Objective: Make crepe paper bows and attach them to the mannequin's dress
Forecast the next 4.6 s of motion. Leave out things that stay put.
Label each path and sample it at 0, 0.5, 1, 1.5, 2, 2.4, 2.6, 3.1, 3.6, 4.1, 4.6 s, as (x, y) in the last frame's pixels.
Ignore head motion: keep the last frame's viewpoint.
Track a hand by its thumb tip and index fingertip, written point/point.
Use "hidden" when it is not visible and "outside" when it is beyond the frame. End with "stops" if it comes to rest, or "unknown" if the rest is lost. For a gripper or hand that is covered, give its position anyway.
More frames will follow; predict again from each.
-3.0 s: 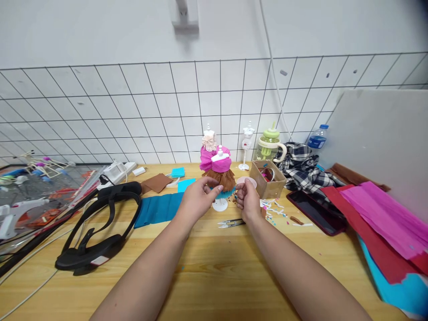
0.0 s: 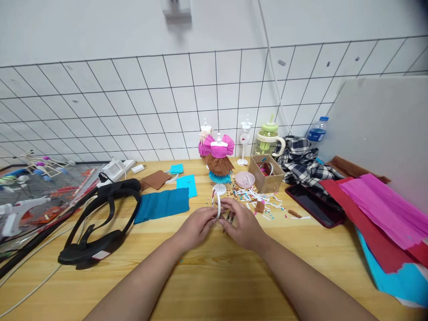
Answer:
thin white tape roll: (216, 204) (227, 213) (212, 204) (201, 202) (195, 203) (191, 201) (170, 201) (148, 206) (153, 205) stops
black thread snips: (230, 218) (230, 218) (230, 218) (225, 218) (236, 198) (231, 210) (230, 211) (231, 212) (233, 214) (232, 211) (236, 204)
turquoise crepe paper strip: (177, 169) (177, 169) (177, 169) (177, 169) (177, 169) (177, 169) (177, 169) (177, 169) (177, 169) (178, 168) (188, 173)
left hand: (217, 220)/(224, 219) (216, 226)/(228, 223) (209, 218)/(219, 215) (206, 212)/(209, 214) (203, 209)/(205, 212) (201, 209)/(203, 204) (181, 205)/(181, 205) (176, 203)/(167, 199) (180, 199)/(174, 195) (179, 175)/(177, 172) (188, 182)/(181, 184)
right hand: (222, 220)/(219, 200) (230, 209)/(229, 205) (258, 200)/(245, 188) (231, 215)/(231, 217) (239, 200)/(235, 199) (239, 210)/(232, 210) (238, 211)/(231, 211) (238, 211)/(230, 211) (231, 216)/(230, 213) (230, 216)/(228, 212) (231, 208)/(229, 210)

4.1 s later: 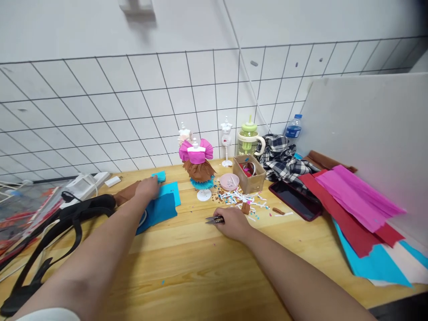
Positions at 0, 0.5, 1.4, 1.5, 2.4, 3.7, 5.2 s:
black thread snips: (215, 219) (218, 212) (216, 217) (208, 231) (204, 219) (202, 236) (201, 236)
turquoise crepe paper strip: (159, 177) (168, 183) (201, 228) (202, 241) (188, 244) (192, 238) (193, 238)
left hand: (160, 184)/(159, 181) (169, 192)/(162, 195) (184, 232)/(186, 220) (179, 237)/(185, 207) (193, 244)/(200, 228) (200, 239)/(200, 220) (202, 238)/(201, 221)
right hand: (217, 223)/(215, 219) (217, 215)/(215, 217) (215, 220)/(219, 220) (210, 233)/(214, 232) (211, 213)/(211, 219) (210, 224)/(214, 239) (208, 229)/(216, 238)

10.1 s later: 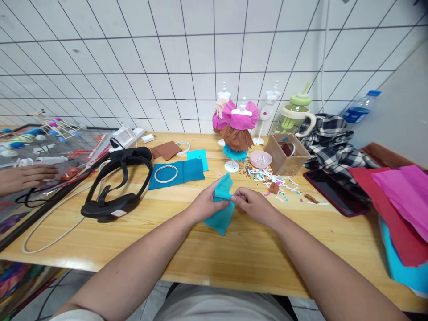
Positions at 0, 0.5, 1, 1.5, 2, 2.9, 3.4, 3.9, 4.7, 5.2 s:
left hand: (232, 203)/(228, 180) (225, 193)/(226, 179) (231, 197)/(220, 172) (228, 197)/(225, 173) (228, 199)/(227, 173) (228, 201)/(227, 176) stops
right hand: (231, 198)/(235, 203) (236, 191)/(240, 206) (234, 194)/(236, 201) (235, 192)/(239, 204) (237, 193)/(241, 203) (233, 195)/(239, 204) stops

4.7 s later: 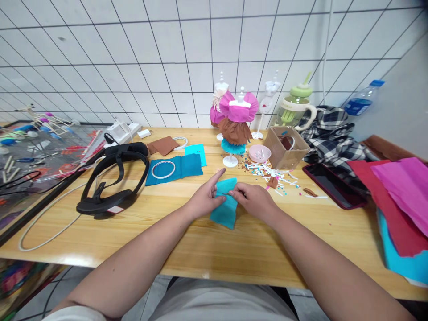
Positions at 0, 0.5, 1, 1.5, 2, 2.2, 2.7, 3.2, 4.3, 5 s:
black thread snips: (229, 193) (228, 193) (228, 194) (227, 193) (227, 193) (227, 193) (227, 193) (227, 193) (241, 180) (245, 176)
turquoise crepe paper strip: (225, 203) (225, 203) (224, 203) (225, 203) (225, 203) (225, 203) (225, 203) (225, 203) (224, 209) (215, 191)
left hand: (227, 198)/(224, 171) (227, 198)/(224, 170) (227, 198)/(224, 170) (227, 198)/(223, 169) (228, 198)/(222, 168) (227, 198)/(222, 168) (227, 199)/(222, 168) (227, 199)/(222, 169) (220, 204)/(228, 208) (212, 177)/(214, 176)
right hand: (230, 192)/(236, 199) (230, 192)/(236, 199) (228, 192)/(234, 201) (228, 192)/(233, 200) (228, 191)/(233, 199) (228, 192)/(234, 199) (228, 191)/(234, 199) (228, 192)/(235, 200) (242, 180)/(236, 182) (243, 176)/(237, 178)

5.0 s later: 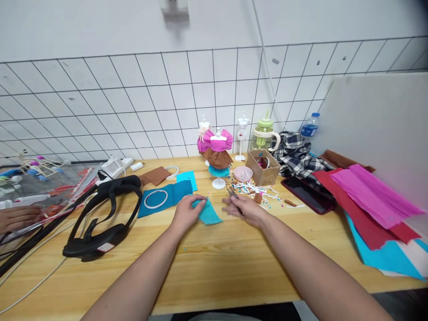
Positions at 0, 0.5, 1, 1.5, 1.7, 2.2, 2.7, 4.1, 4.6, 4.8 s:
thin white tape roll: (156, 199) (156, 199) (156, 199) (156, 199) (156, 199) (156, 199) (157, 197) (218, 202) stops
black thread snips: (233, 195) (240, 208) (233, 219) (240, 188) (239, 196) (240, 191) (233, 206) (227, 217) stops
turquoise crepe paper strip: (209, 213) (210, 212) (204, 204) (202, 190) (219, 208) (215, 212) (219, 214) stops
left hand: (204, 200)/(206, 198) (209, 215)/(216, 210) (208, 204)/(211, 202) (201, 194)/(201, 203) (217, 211)/(218, 218) (219, 228)/(218, 207) (168, 202)/(169, 201) (217, 216)/(222, 210) (219, 219)/(225, 215) (218, 216)/(227, 213)
right hand: (231, 196)/(227, 198) (232, 198)/(232, 204) (227, 216)/(224, 221) (243, 189)/(239, 191) (236, 199)/(234, 200) (240, 192)/(236, 191) (236, 209)/(232, 207) (226, 202)/(218, 190) (234, 193)/(222, 188) (231, 196)/(221, 188)

